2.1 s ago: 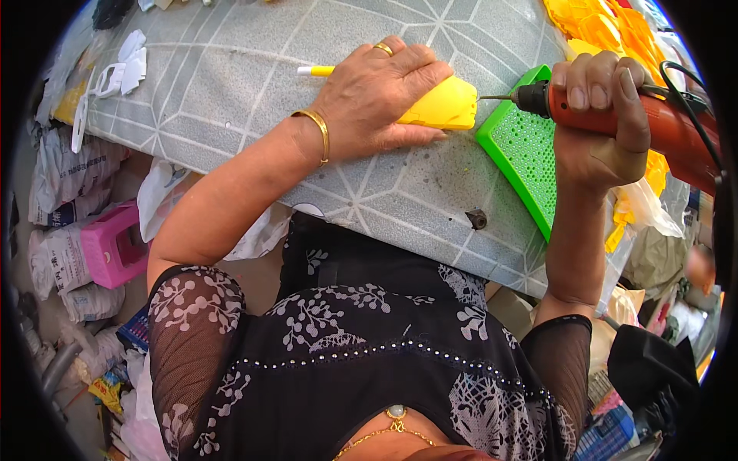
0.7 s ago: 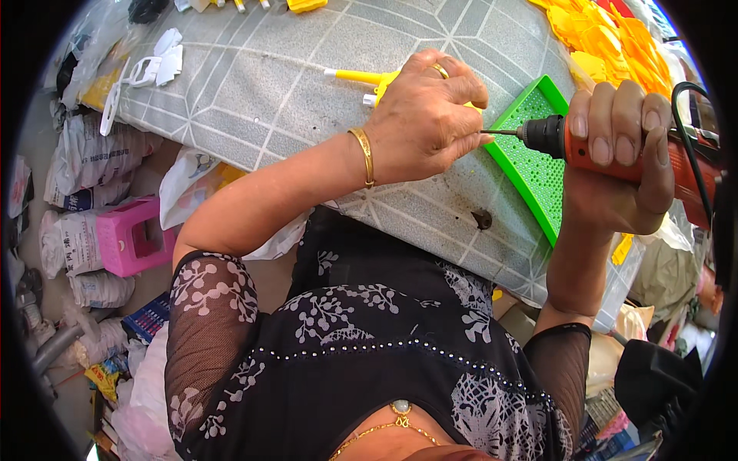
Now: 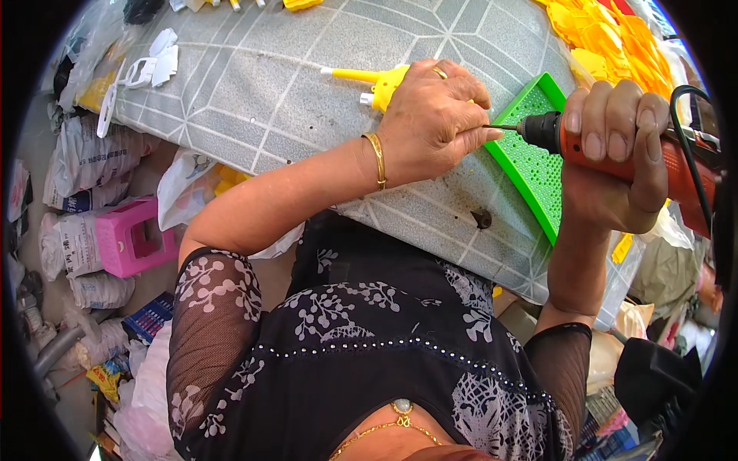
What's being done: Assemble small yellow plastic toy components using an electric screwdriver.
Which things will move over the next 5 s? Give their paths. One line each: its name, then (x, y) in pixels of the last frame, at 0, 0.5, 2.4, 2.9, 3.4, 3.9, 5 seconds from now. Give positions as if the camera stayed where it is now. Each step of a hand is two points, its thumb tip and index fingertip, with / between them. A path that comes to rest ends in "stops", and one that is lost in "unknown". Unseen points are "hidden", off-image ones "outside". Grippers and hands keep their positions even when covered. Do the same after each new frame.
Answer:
orange electric screwdriver: (634, 152) (625, 130) hidden hidden (713, 294) stops
yellow toy body with white tip: (394, 85) (439, 106) (281, 120) (239, 175) hidden hidden hidden
white woven sack of yellow toys: (208, 190) (208, 190) (208, 190) (215, 202) (215, 225) (233, 213) (227, 221)
left hand: (493, 141)/(482, 128) (457, 141)/(460, 80) (300, 153)/(287, 108) (278, 226)/(263, 191) (290, 282)/(287, 278) (231, 258)/(231, 251) (197, 158)/(181, 144)
right hand: (651, 137)/(648, 133) (613, 93)/(612, 105) unknown

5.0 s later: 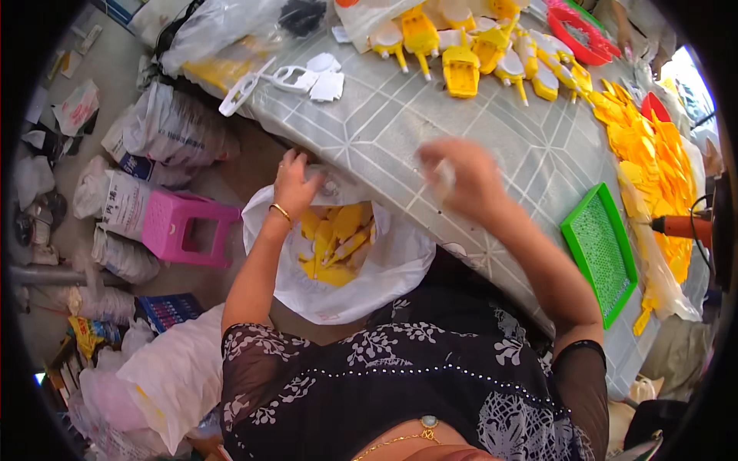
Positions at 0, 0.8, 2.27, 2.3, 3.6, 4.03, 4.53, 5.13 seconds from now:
white woven sack of yellow toys: (337, 244) (351, 249) stops
yellow toy body with white tip: (460, 69) (460, 69) (460, 69) (460, 69) (535, 183) stops
flat yellow plastic cover: hidden hidden (605, 136) (601, 143) (570, 187) (565, 191) stops
left hand: (329, 178)/(315, 160) (469, 132)/(470, 104) (580, 117)/(583, 138) (581, 124)/(584, 139) (543, 202)/(556, 166) (540, 202)/(558, 168) stops
right hand: (433, 175)/(426, 160) (469, 80)/(477, 78) (612, 143)/(610, 126) (608, 151)/(607, 131) (565, 201)/(571, 172) (567, 212)/(564, 179) (569, 215)/(563, 187) (568, 212)/(567, 184)

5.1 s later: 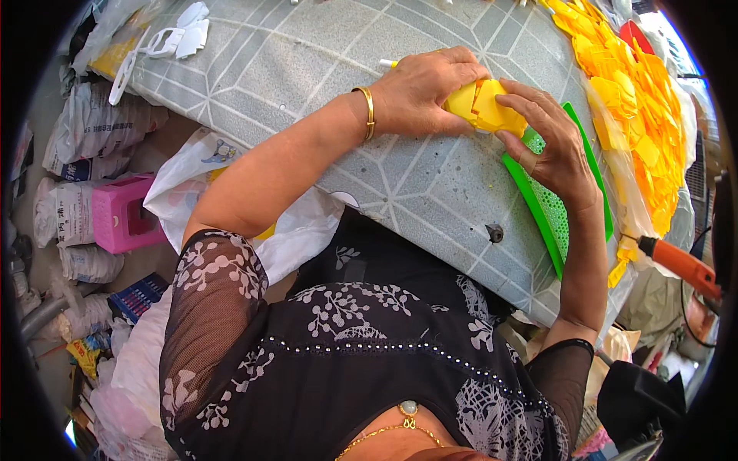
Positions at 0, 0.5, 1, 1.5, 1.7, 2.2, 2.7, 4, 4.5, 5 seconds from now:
orange electric screwdriver: (685, 266) (685, 266) (685, 266) (685, 266) (685, 266) (693, 210) (683, 216) (663, 193) (678, 181) (653, 131)
yellow toy body with white tip: (460, 101) (459, 99) (461, 102) (479, 102) (470, 98) (473, 101) (477, 105) stops
left hand: (464, 124)/(490, 79) (460, 123)/(489, 74) (464, 125)/(491, 78) (478, 128)/(496, 82) (473, 131)/(484, 79) (470, 132)/(491, 83) (474, 132)/(498, 87) (477, 132)/(500, 87) (480, 132)/(501, 85) (483, 138)/(502, 88)
right hand: (507, 135)/(502, 97) (511, 135)/(506, 94) (506, 135)/(497, 98) (507, 131)/(514, 84) (589, 194)/(614, 169) (686, 223)/(692, 213) (687, 208)/(687, 180) (643, 165)/(642, 182) (682, 153)/(671, 174) (647, 99)/(640, 124)

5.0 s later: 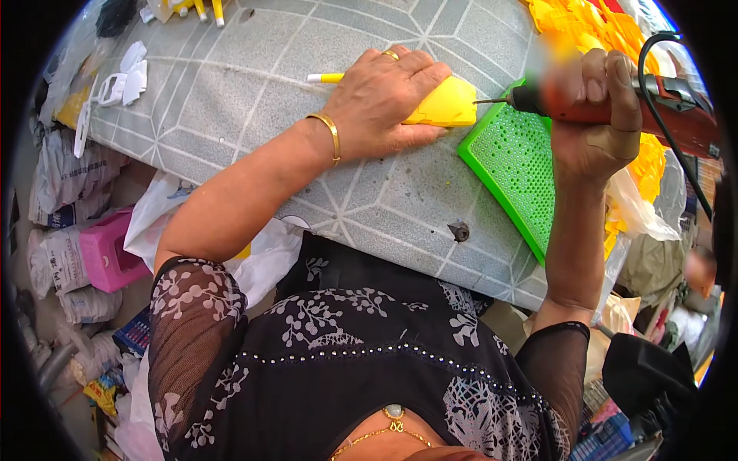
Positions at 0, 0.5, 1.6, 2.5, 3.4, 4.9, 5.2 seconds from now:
orange electric screwdriver: (628, 109) (616, 105) (635, 146) (688, 278) stops
yellow toy body with white tip: (423, 99) (422, 101) (271, 113) hidden hidden hidden hidden
flat yellow plastic cover: (447, 100) (449, 101) (301, 102) hidden hidden hidden hidden
yellow toy body with white tip: hidden hidden hidden outside (406, 118) (383, 132) (390, 128)
flat yellow plastic cover: hidden hidden hidden hidden (481, 73) (415, 130) (419, 128)
left hand: (434, 131)/(447, 74) (431, 131)/(449, 73) (302, 143)/(304, 73) outside (404, 140)/(400, 82) (409, 165)/(405, 98) (403, 162)/(397, 97)
right hand: (618, 64)/(612, 94) (608, 66)/(604, 87) (680, 105)/(661, 124) (574, 208)/(580, 192) (505, 70)/(498, 46) (439, 160)/(429, 118) (498, 185)/(508, 155)

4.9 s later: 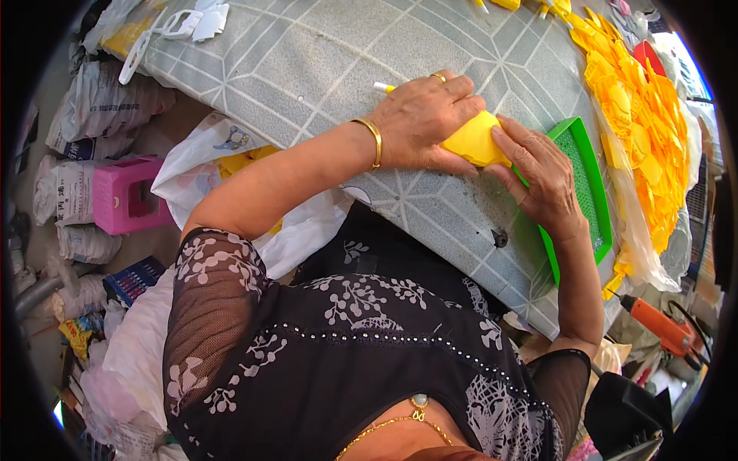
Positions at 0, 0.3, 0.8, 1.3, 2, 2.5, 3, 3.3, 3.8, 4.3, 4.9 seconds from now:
orange electric screwdriver: (662, 324) (662, 324) (685, 268) (676, 232) (662, 205) (659, 205) (656, 212) (657, 211) (665, 210) (645, 177) (636, 178)
yellow toy body with white tip: (459, 133) (470, 129) (470, 136) stops
flat yellow plastic cover: (481, 139) (495, 139) (492, 145) (496, 142) (497, 142) (499, 142) (498, 142) (499, 142) (497, 142) stops
left hand: (468, 169)/(478, 109) (464, 165)/(474, 106) (452, 162)/(465, 106) (460, 162)/(473, 106) (459, 167)/(483, 105) (465, 171)/(487, 107) (464, 171)/(485, 106) (466, 171)/(487, 106) stops
right hand: (494, 171)/(497, 131) (543, 201)/(561, 175) (660, 257)/(669, 246) (663, 195)/(665, 199) (642, 166)/(643, 179) (642, 168)/(643, 183) (643, 175)/(643, 193) (639, 172)/(642, 192) (672, 184)/(667, 202) (643, 149)/(639, 166) (623, 151)/(628, 167)

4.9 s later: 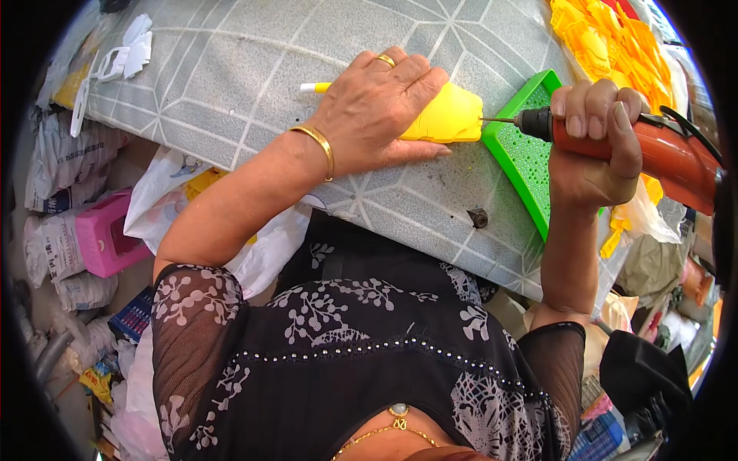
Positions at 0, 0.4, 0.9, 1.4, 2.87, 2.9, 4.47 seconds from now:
orange electric screwdriver: (634, 144) (633, 142) (627, 130) (662, 155) (649, 185) (647, 183) (653, 196)
yellow toy body with white tip: (427, 112) (427, 115) (431, 113) (347, 115) (185, 265) stops
flat yellow plastic cover: (453, 113) (453, 116) (456, 116) (384, 107) (188, 258) stops
left hand: (436, 149)/(446, 78) (436, 152)/(447, 81) (438, 152)/(450, 80) (385, 156)/(358, 70) (496, 457)/(524, 444) (497, 456)/(525, 443) (557, 418)/(573, 382)
right hand: (615, 111)/(622, 128) (602, 111)/(611, 126) (591, 111)/(601, 117) (669, 134)/(665, 144) (639, 157)/(633, 159) (639, 158)/(633, 159) (639, 165)/(639, 173)

